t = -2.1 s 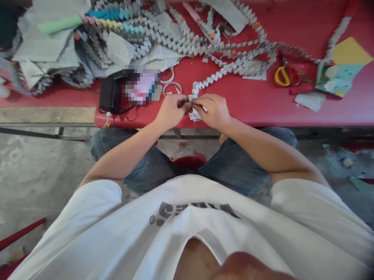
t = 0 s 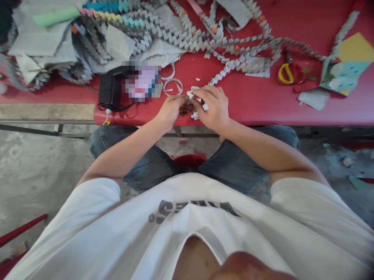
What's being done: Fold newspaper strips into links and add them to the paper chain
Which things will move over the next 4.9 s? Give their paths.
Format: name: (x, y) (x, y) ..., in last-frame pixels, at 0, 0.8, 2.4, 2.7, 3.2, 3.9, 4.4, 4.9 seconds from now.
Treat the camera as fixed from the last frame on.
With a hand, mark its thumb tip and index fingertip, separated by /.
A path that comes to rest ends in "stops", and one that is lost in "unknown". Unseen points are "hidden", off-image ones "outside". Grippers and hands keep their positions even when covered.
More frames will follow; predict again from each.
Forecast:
white zigzag paper chain: (223, 74) (225, 72) (212, 75) stops
newspaper strip: hidden hidden (199, 107) (199, 107) (201, 107) (202, 107) (202, 103) (203, 80)
left hand: (189, 97)/(189, 103) (191, 95)/(191, 104) (183, 108)/(183, 109) (193, 113)/(192, 110) (196, 113)/(195, 111) (194, 110)/(196, 111) (196, 111)/(197, 108) (184, 87)/(185, 86)
right hand: (194, 101)/(190, 94) (196, 99)/(195, 103) (208, 110)/(206, 112) stops

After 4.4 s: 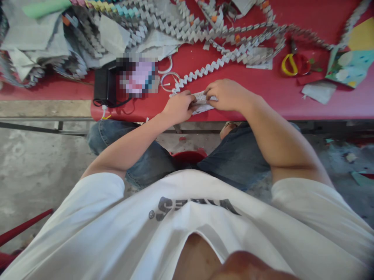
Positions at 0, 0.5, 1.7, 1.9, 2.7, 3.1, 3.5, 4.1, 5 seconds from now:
newspaper strip: (200, 98) (201, 73) (189, 114) (190, 113) (191, 111) (191, 110) (193, 110) stops
left hand: (194, 106)/(195, 103) (182, 80)/(183, 79) (198, 103)/(198, 109) (200, 106)/(196, 113) (194, 110)/(194, 115) (197, 102)/(195, 110) (199, 103)/(190, 115) (199, 103)/(201, 109) (200, 101)/(199, 110)

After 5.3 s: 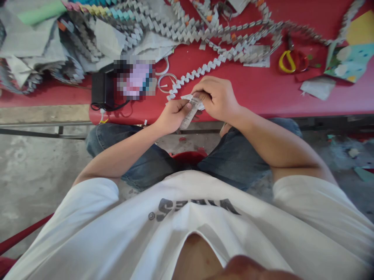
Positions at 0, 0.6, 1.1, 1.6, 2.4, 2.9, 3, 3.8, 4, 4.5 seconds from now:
newspaper strip: (191, 111) (198, 94) (191, 94) (189, 96) (190, 102) (190, 102) (190, 102) (190, 104) (190, 104) (192, 99)
left hand: (196, 102)/(198, 111) (188, 105)/(191, 110) (189, 97)/(179, 97) (179, 94)/(180, 99) (184, 103)/(189, 102) (190, 103)/(189, 106) (190, 104)/(190, 107) (190, 105)/(190, 110) (189, 106)/(191, 110) (179, 104)/(182, 105)
right hand: (195, 92)/(190, 97) (206, 75)/(202, 82) (190, 97)/(201, 92) (200, 81)/(204, 85) (191, 104)/(192, 103) (193, 102)/(193, 103) (192, 103)/(193, 103) (191, 102)/(190, 104) (190, 103)/(192, 106) (198, 97)/(201, 100)

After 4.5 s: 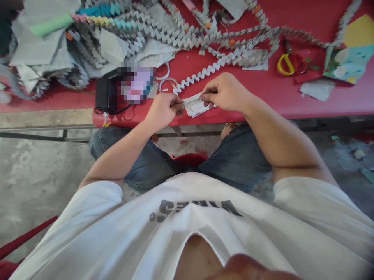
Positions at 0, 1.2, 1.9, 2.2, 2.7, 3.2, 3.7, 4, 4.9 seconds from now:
newspaper strip: (192, 102) (189, 105) (188, 100) (190, 100) (187, 96) (185, 93) (188, 99) stops
left hand: (180, 107)/(183, 108) (187, 110)/(183, 109) (182, 102)/(182, 104) (186, 103)/(188, 102) (179, 101)/(181, 101) (169, 94)/(174, 84) (179, 103)/(182, 105) (169, 98)/(174, 100) (169, 98)/(175, 101)
right hand: (198, 100)/(201, 103) (191, 109)/(193, 108) (193, 102)/(195, 105) (191, 102)/(194, 104) (194, 96)/(191, 99) (199, 92)/(198, 97) (194, 98)/(193, 103) (197, 93)/(199, 98) (194, 97)/(197, 103)

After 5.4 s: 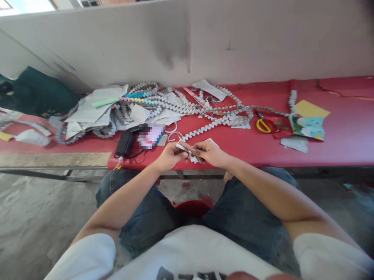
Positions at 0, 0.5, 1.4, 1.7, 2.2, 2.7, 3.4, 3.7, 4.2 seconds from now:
newspaper strip: (186, 149) (189, 139) (191, 155) (190, 163) (192, 166) (191, 165) (192, 163) (193, 161) (192, 160)
left hand: (190, 156)/(191, 150) (181, 142)/(181, 138) (184, 154)/(185, 158) (191, 164)/(188, 165) (193, 170)/(186, 169) (189, 168)/(187, 167) (190, 166)/(188, 163) (191, 163)/(193, 160) (191, 162)/(192, 162)
right hand: (190, 151)/(194, 156) (198, 144)/(194, 138) (194, 155)/(194, 164) (191, 168)/(194, 169) (197, 169)/(197, 170) (196, 166)/(196, 167) (196, 163)/(194, 163) (197, 161)/(192, 162) (195, 160)/(191, 160)

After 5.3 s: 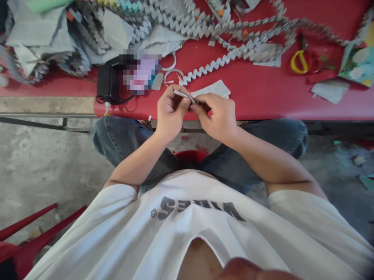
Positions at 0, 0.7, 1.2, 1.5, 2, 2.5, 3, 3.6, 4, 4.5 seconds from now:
newspaper strip: (186, 96) (191, 105) (191, 107) (182, 106) (187, 110) (190, 106) (196, 108) (195, 110) (194, 108) (191, 119)
left hand: (191, 93)/(190, 94) (194, 106)/(196, 103) (197, 106)/(194, 107) (187, 104)/(184, 104) (190, 112)/(189, 108) (195, 109)/(194, 98) (190, 111)/(194, 107) (192, 113)/(194, 111) (191, 112)/(191, 112) (196, 122)/(193, 120)
right hand: (194, 105)/(191, 105) (202, 107)/(199, 106) (199, 112)/(201, 113) (195, 116)/(196, 109) (198, 113)/(193, 109) (201, 108)/(196, 109) (202, 108)/(199, 109) (197, 112)/(195, 111) (197, 109)/(194, 109) (197, 117)/(193, 119)

